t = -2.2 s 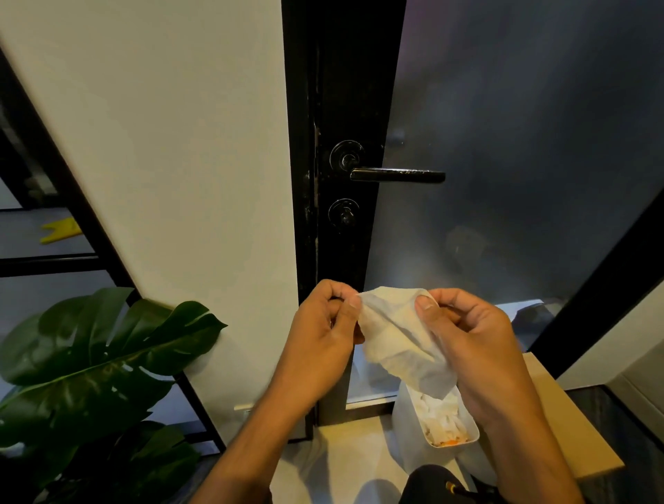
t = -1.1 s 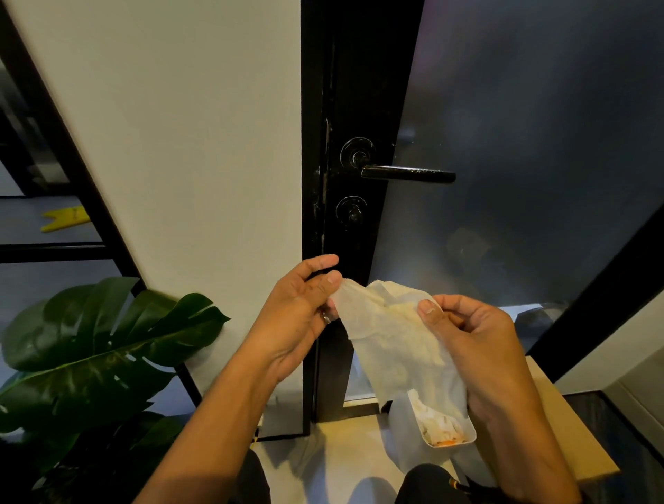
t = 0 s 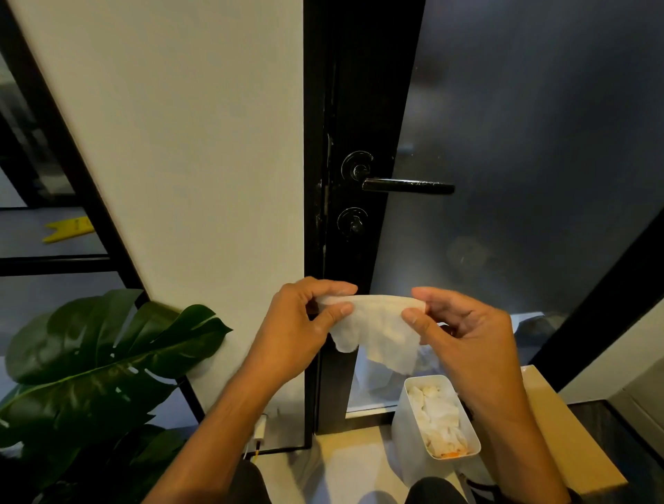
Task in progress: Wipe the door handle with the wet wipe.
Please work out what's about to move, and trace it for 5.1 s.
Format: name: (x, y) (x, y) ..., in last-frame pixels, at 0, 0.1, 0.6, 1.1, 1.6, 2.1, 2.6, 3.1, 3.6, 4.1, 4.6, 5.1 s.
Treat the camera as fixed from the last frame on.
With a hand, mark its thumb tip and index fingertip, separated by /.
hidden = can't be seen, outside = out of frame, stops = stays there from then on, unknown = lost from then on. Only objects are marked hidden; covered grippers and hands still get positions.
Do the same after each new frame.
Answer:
white wet wipe: (378, 326) (370, 317) (365, 313) (375, 288) (389, 247) (396, 226) (349, 144) (354, 135) (343, 143) (371, 147) (362, 145) (369, 146)
left hand: (347, 303)/(355, 284) (339, 292)/(357, 281) (351, 296)/(362, 280) (350, 249)/(360, 247) (393, 257)/(391, 251) (363, 200)/(370, 178) (330, 130)/(331, 84) (327, 130)/(328, 99) (329, 132)/(328, 101) (327, 132)/(325, 109) stops
right hand: (414, 315)/(417, 290) (413, 318)/(417, 291) (408, 318)/(408, 311) (428, 284)/(406, 277) (399, 254)/(384, 256) (412, 209)/(408, 202) (361, 150)/(350, 145) (361, 146)/(354, 135) (351, 147)/(344, 149) (380, 149)/(374, 148) (368, 145)/(360, 151) (377, 149)/(370, 148)

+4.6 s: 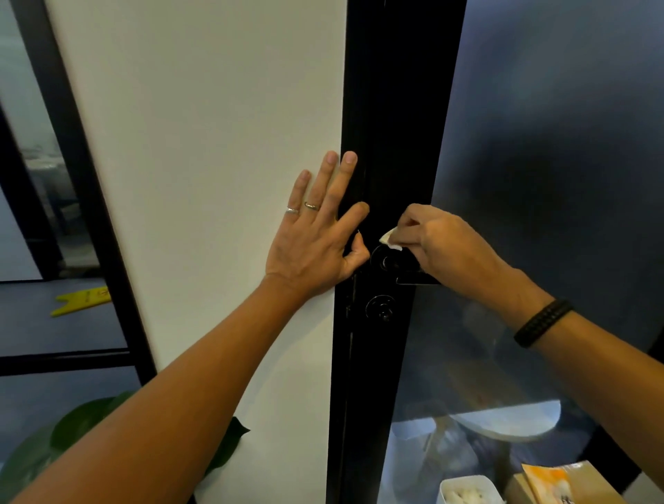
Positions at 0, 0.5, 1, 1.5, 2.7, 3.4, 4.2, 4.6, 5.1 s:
white wet wipe: (391, 239) (397, 238) (410, 252) (421, 252) (393, 249) (406, 242) (382, 267) (380, 257) (378, 249)
left hand: (359, 230)/(356, 209) (360, 229)/(356, 209) (361, 230)/(355, 210) (362, 229)/(357, 212) (360, 230)/(357, 213) (361, 230)/(357, 212) (362, 229)/(356, 221) stops
right hand: (398, 240)/(389, 244) (406, 242)/(398, 241) (414, 248)/(409, 247) (425, 245)/(422, 246) (396, 249)/(393, 246) (416, 249)/(414, 238) (354, 309)/(379, 265) (311, 291)/(373, 260) (333, 292)/(374, 259)

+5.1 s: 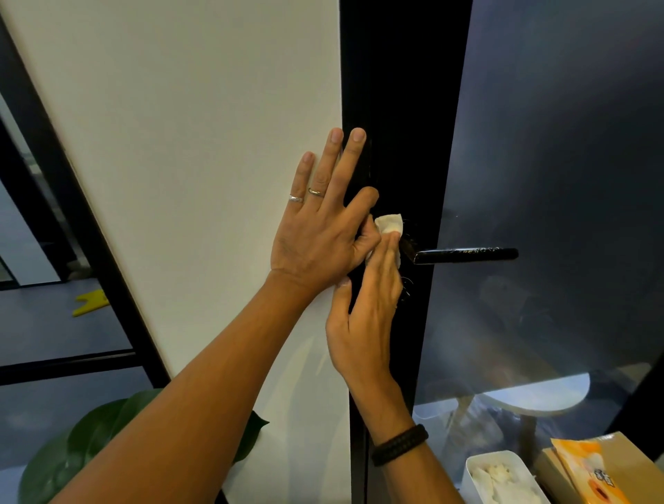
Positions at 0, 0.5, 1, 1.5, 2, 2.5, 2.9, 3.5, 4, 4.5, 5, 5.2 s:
white wet wipe: (390, 228) (393, 259) (431, 221) (409, 259) (419, 263) (485, 227) (396, 248) (436, 257) (487, 255) (515, 263) (433, 243) (429, 236)
right hand: (344, 278)/(387, 238) (372, 283)/(404, 249) (401, 273)/(413, 227) (417, 266)/(418, 249) (430, 272)/(433, 267) (486, 245)/(495, 220) (394, 234)/(400, 239) (441, 263)/(435, 254) (499, 260)/(493, 245) (515, 272)/(527, 254) (431, 255)/(440, 248) (423, 261)/(426, 243)

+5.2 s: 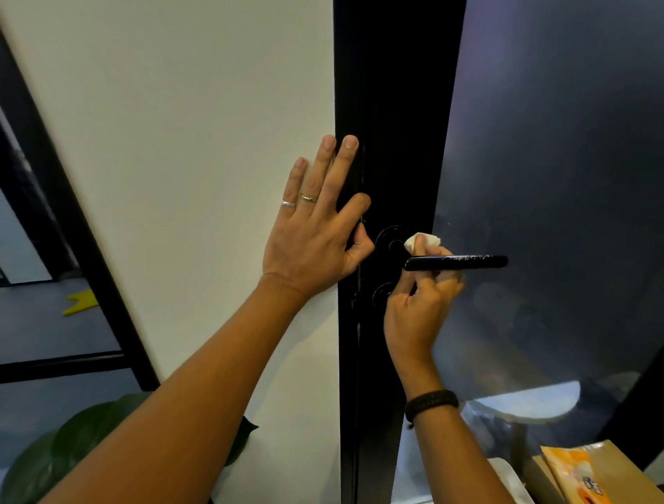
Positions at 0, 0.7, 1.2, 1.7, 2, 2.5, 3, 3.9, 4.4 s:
white wet wipe: (421, 242) (375, 240) (376, 240) (388, 280) (394, 278) (386, 278) (412, 292) (415, 312) (391, 286)
right hand: (415, 267)/(419, 249) (354, 294)/(364, 235) (328, 302)/(369, 238) (400, 282)/(400, 274) (402, 269)/(408, 266) (392, 275)/(396, 268) (414, 304)/(413, 303) (428, 312)/(423, 304) (399, 298)/(391, 289)

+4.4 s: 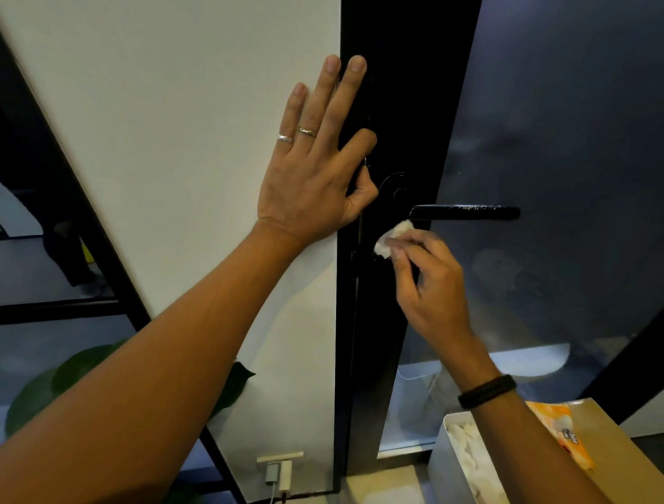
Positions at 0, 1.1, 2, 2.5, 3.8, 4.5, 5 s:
white wet wipe: (392, 239) (369, 269) (367, 254) (366, 245) (403, 253) (409, 274) (383, 258)
right hand: (400, 250)/(392, 242) (375, 260)/(377, 261) unknown

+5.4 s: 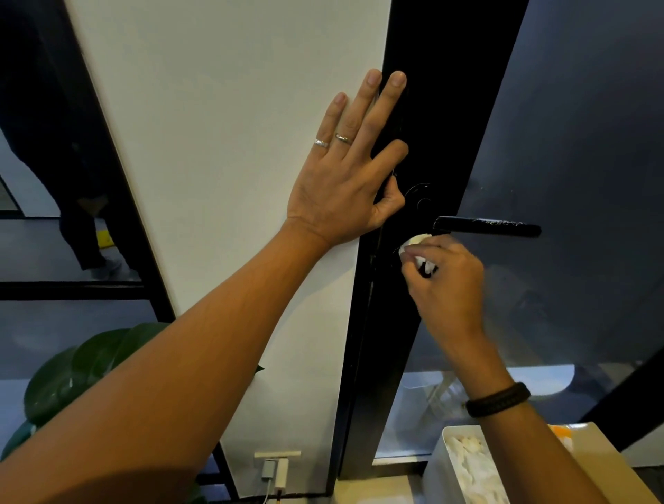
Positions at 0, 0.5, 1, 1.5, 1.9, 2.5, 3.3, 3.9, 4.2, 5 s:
white wet wipe: (417, 250) (417, 255) (420, 271) (422, 273) (413, 281) (426, 262) (411, 251) (402, 251) (416, 249) (394, 249)
right hand: (405, 259)/(403, 253) (418, 249)/(418, 247) (418, 246)/(422, 248) (420, 250)/(424, 249) (428, 260)/(427, 267) (443, 261)/(439, 253) (401, 248)/(399, 241) (398, 243)/(398, 241) (427, 246)/(428, 241) (393, 267)/(387, 258)

